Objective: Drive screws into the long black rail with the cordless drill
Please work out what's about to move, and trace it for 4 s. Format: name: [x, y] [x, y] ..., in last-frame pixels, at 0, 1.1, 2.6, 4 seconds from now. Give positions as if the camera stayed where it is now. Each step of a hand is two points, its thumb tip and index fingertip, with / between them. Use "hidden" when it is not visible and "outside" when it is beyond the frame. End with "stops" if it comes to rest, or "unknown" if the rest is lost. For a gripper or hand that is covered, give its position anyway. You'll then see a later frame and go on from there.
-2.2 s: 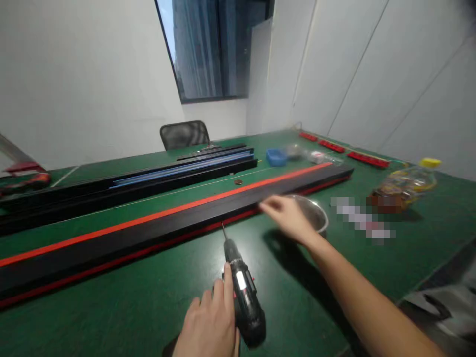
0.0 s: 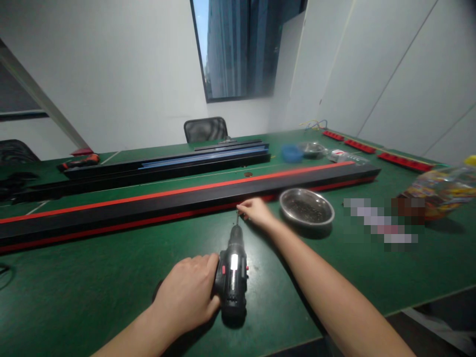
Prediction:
black cordless drill: [233, 274] [233, 274] [229, 263] [229, 268]
left hand: [211, 288]/[216, 273] [213, 290]/[217, 273] [211, 279]/[210, 269] [208, 284]/[209, 274]
right hand: [238, 207]/[236, 211] [238, 207]/[237, 210] [296, 202]/[297, 201] [233, 222]/[234, 222]

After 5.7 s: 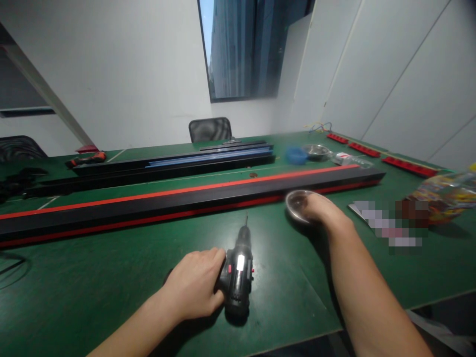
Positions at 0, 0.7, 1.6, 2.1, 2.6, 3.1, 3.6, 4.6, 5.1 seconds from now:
black cordless drill: [238, 274] [238, 274] [238, 274] [237, 269] [237, 270] [237, 268] [237, 269] [236, 261] [236, 261]
right hand: [300, 211]/[301, 208] [303, 210]/[302, 209] [304, 205]/[303, 204] [278, 186]/[276, 192] [244, 203]/[242, 207] [243, 203]/[240, 210] [240, 204]/[239, 212] [240, 204]/[239, 207] [252, 199]/[254, 202]

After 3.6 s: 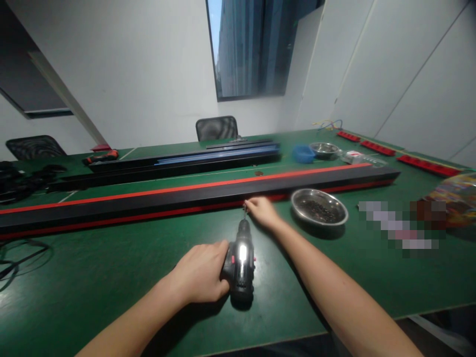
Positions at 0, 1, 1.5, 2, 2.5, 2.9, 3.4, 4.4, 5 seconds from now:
right hand: [245, 202]/[244, 209] [245, 202]/[244, 205] [257, 196]/[259, 199] [314, 206]/[314, 204] [307, 214]/[309, 211] [312, 210]/[316, 208] [263, 198]/[261, 200] [251, 205]/[250, 207] [251, 205]/[249, 207]

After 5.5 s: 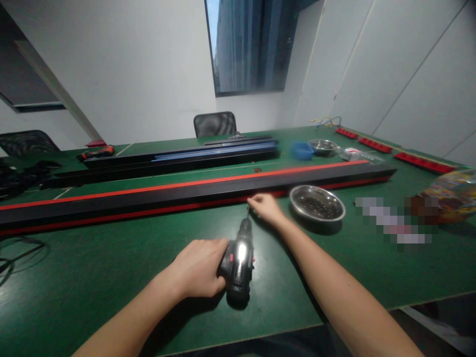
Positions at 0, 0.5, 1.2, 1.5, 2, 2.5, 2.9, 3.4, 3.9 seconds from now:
black cordless drill: [239, 262] [238, 256] [239, 252] [239, 258] stops
right hand: [249, 201]/[248, 205] [252, 200]/[251, 203] [304, 192]/[307, 194] [303, 209]/[310, 207] [309, 204]/[312, 202] [257, 195]/[256, 195] [249, 200]/[247, 200] [248, 203]/[246, 205] [248, 203]/[246, 206]

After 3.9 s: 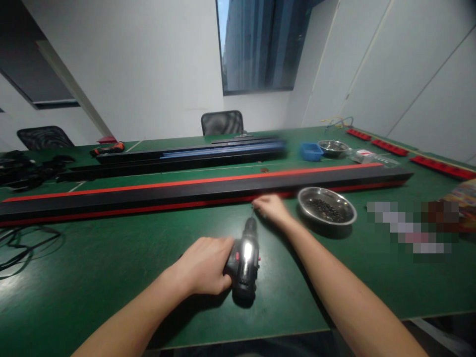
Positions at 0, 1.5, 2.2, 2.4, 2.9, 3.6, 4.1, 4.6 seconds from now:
right hand: [255, 202]/[252, 205] [255, 201]/[253, 206] [255, 202]/[252, 208] [255, 202]/[252, 205] [254, 200]/[253, 205] [255, 200]/[254, 203] [296, 189]/[299, 193] [311, 212]/[319, 212]

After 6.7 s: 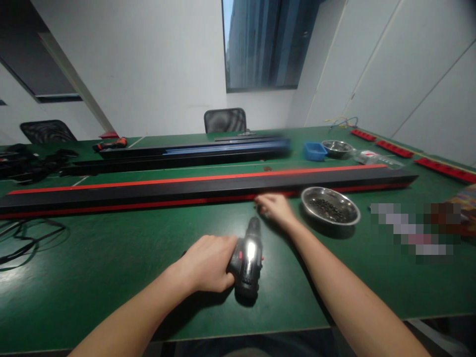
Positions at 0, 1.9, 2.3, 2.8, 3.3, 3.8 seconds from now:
right hand: [258, 198]/[255, 201] [323, 203]/[326, 205] [324, 203]/[324, 203] [269, 196]/[268, 199] [265, 198]/[262, 200] [261, 199]/[259, 203]

